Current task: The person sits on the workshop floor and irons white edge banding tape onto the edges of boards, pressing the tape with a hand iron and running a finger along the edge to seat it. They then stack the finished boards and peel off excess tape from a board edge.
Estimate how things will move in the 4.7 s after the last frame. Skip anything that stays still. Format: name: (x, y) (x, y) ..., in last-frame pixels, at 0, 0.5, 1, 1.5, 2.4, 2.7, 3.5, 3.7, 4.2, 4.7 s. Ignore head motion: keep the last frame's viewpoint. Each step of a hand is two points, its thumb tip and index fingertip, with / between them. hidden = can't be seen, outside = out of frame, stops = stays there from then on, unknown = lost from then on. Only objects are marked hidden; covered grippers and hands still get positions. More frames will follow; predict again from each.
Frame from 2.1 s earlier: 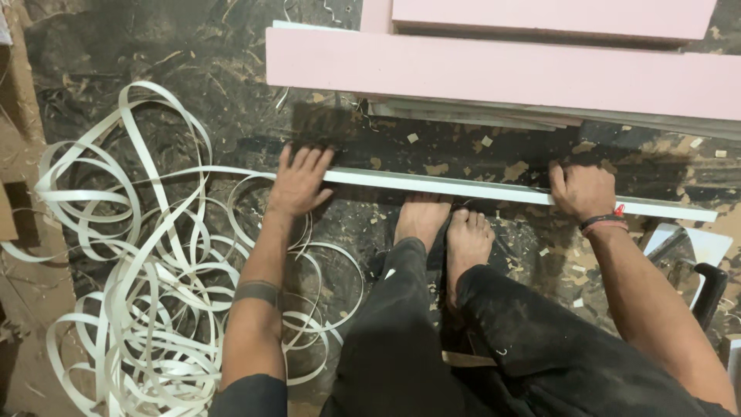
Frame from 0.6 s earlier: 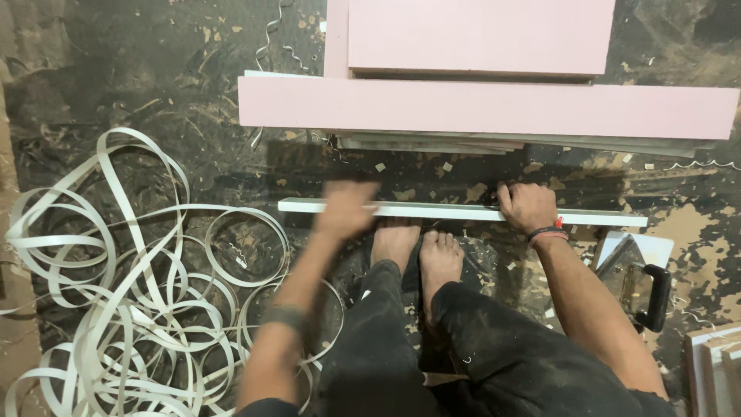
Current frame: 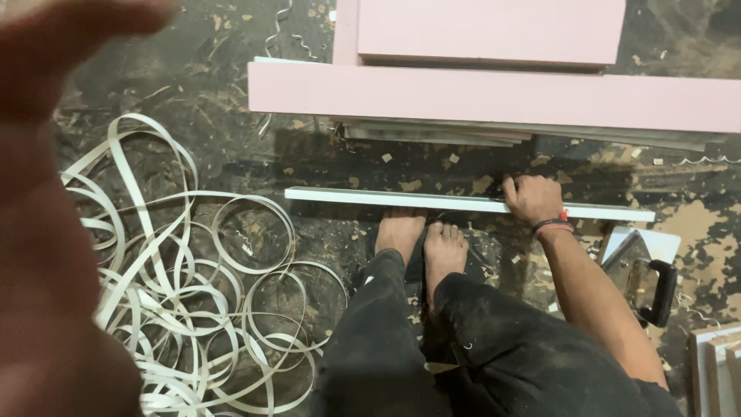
long narrow green board: (468, 204) (467, 204) (463, 202) (456, 196) (417, 163) (476, 178) (530, 216) (531, 223) (605, 212) outside
left hand: (413, 197)/(412, 178) (440, 185)/(438, 171) (426, 201)/(421, 191) (317, 152)/(324, 140) (408, 214)/(406, 175) (320, 207)/(322, 170) (311, 233)/(316, 187) (310, 249)/(314, 204) (359, 252)/(358, 208) (383, 238)/(375, 204)
right hand: (502, 174)/(512, 189) (502, 179)/(513, 186) (502, 170)/(512, 187) (502, 174)/(515, 191) (504, 175)/(517, 193) (495, 175)/(507, 191) (486, 215)/(487, 214) (484, 223)/(485, 220) (481, 220)/(489, 210) (554, 195)/(562, 191)

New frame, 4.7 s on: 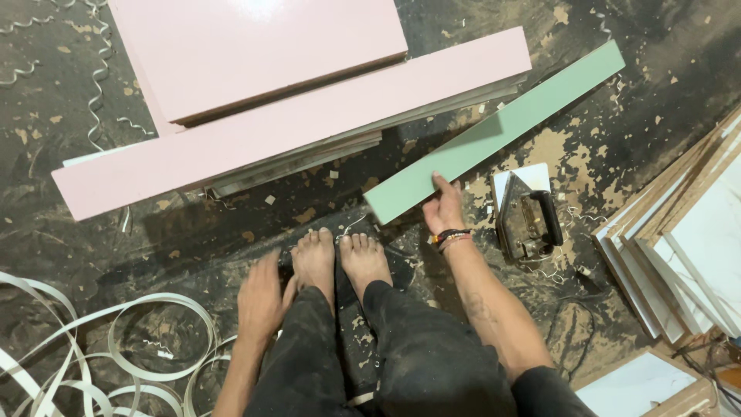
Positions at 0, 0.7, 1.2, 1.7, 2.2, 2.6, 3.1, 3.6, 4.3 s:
long narrow green board: (498, 131) (539, 73) stops
long narrow pink board: (301, 123) (301, 123) (301, 123) (301, 123) (319, 135) (330, 213) stops
white edge banding tape: (87, 353) (87, 353) outside outside outside outside outside outside outside
left hand: (298, 278)/(276, 250) (228, 310)/(223, 289) (198, 350)/(194, 332) (231, 307)/(222, 309) (272, 299)/(264, 287) (280, 300)/(279, 294) (286, 285)/(283, 281) (302, 281)/(296, 279) (301, 281)/(296, 279)
right hand: (434, 171)/(441, 164) (413, 179)/(419, 165) (377, 238)/(374, 232) (335, 151)/(323, 113) (342, 153)/(313, 112) (342, 217)/(328, 202) (339, 234)/(318, 207) (345, 231)/(321, 205) (340, 216)/(322, 203)

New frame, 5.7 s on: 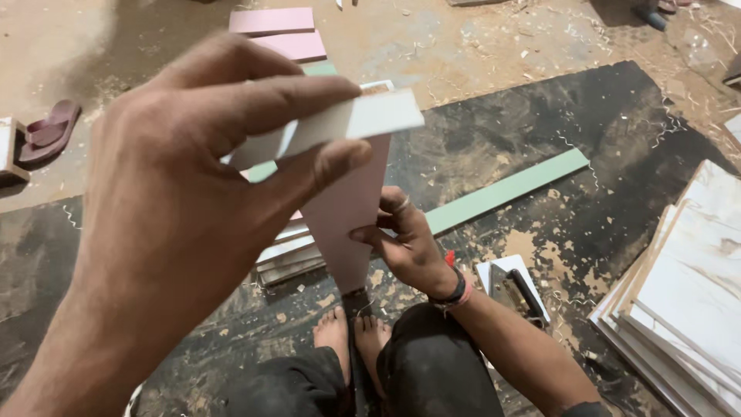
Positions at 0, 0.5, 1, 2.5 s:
long narrow pink board: (347, 208) (333, 201) (324, 211) (342, 215)
white edge banding tape: (318, 125) (307, 119) (277, 129) outside
left hand: (352, 150)/(343, 91) (313, 151)/(296, 112) (310, 150)/(296, 97) (313, 164)/(303, 149)
right hand: (358, 234)/(361, 204) (396, 173)/(425, 90) (351, 123)/(351, 101) (491, 281)/(505, 276)

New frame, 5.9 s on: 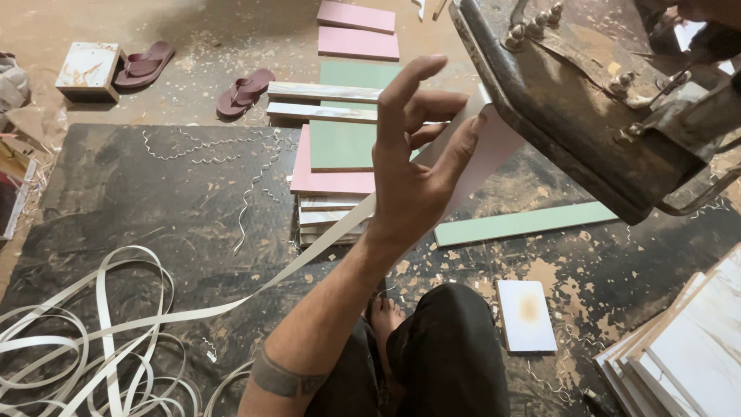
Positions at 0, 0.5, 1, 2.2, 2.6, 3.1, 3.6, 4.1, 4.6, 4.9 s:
long narrow pink board: (472, 168) (475, 179) (464, 170) (404, 181) (425, 167) (433, 174) (464, 214) (468, 225) (472, 233) (468, 234)
white edge banding tape: (116, 342) (127, 342) (144, 311) (238, 349) (234, 360) (234, 360) (158, 284) (164, 281) (156, 286) (153, 291)
metal hand iron with black handle: hidden hidden (623, 159) (521, 319) stops
left hand: (478, 127)/(432, 74) (479, 129)/(428, 70) (455, 130)/(459, 106) (547, 87)/(507, 54) (607, 89)/(582, 6) (553, 146)/(515, 91) (581, 156)/(599, 30) (589, 177)/(613, 55) (603, 191)/(628, 58) (592, 191)/(623, 58)

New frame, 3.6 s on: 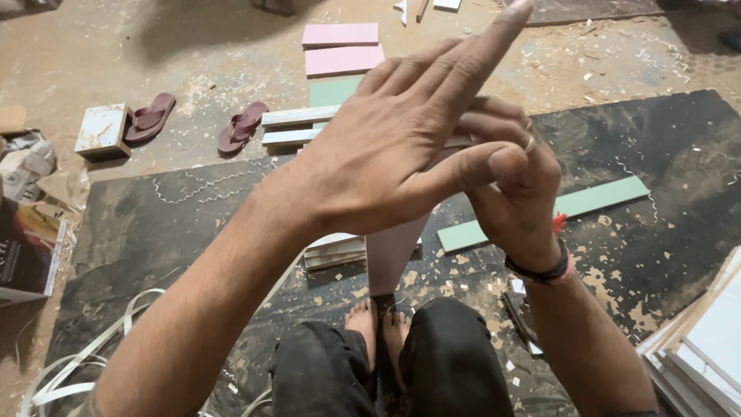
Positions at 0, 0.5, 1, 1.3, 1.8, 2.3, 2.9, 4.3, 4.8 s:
long narrow pink board: (394, 241) (398, 253) (392, 267) (392, 267) (405, 266) (400, 235) (399, 230) (375, 285) (366, 293)
white edge banding tape: (93, 353) (102, 348) (92, 356) (90, 360) (102, 355) (120, 337) (85, 364) (153, 379) (158, 377)
left hand: (487, 168)/(491, 24) (494, 192)/(509, 49) (508, 208)/(520, 52) (501, 207)/(510, 55) (506, 188)/(520, 62) (479, 153)/(436, 130) (545, 151)/(498, 96) (336, 301)/(335, 293) (353, 305)/(351, 306)
right hand: (451, 158)/(468, 121) (469, 166)/(460, 137) (475, 153)/(472, 145) (488, 163)/(476, 147) (479, 190)/(476, 191) (423, 237)/(409, 219) (424, 229)/(420, 209) (479, 264)/(480, 252) (465, 283)/(458, 267)

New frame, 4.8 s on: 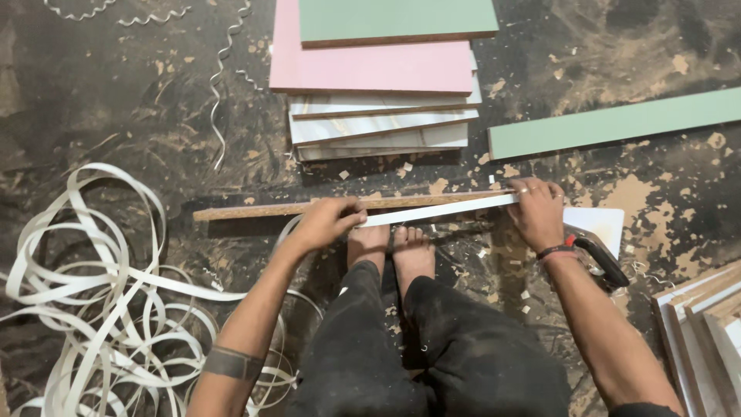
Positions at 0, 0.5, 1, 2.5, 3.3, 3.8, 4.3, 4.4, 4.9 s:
long narrow pink board: (382, 204) (356, 207) (359, 202) (389, 203) (383, 199) stops
white edge banding tape: (116, 295) (70, 387) (79, 362) (111, 259) (104, 247) stops
wide green panel: (396, 19) (396, 19) (396, 19) (396, 19) outside outside outside outside (342, 26)
wide pink panel: (370, 67) (370, 67) (370, 67) (370, 67) (389, 68) (385, 83) (383, 88) (383, 89) (354, 126)
left hand: (363, 217)/(360, 214) (219, 219)/(216, 206) (207, 220)/(208, 209) (421, 210)/(429, 200) (317, 48)/(295, 29) (304, 54)/(284, 30) (302, 38)/(281, 36) (301, 40)/(282, 42) (245, 102)/(247, 100)
right hand: (508, 202)/(507, 181) (470, 206)/(471, 188) (471, 198)/(472, 183) (437, 85)/(452, 80) (484, 25)/(504, 12) (478, 61)/(498, 40) (460, 70)/(461, 68) (460, 70)/(462, 67) (443, 99)/(451, 83)

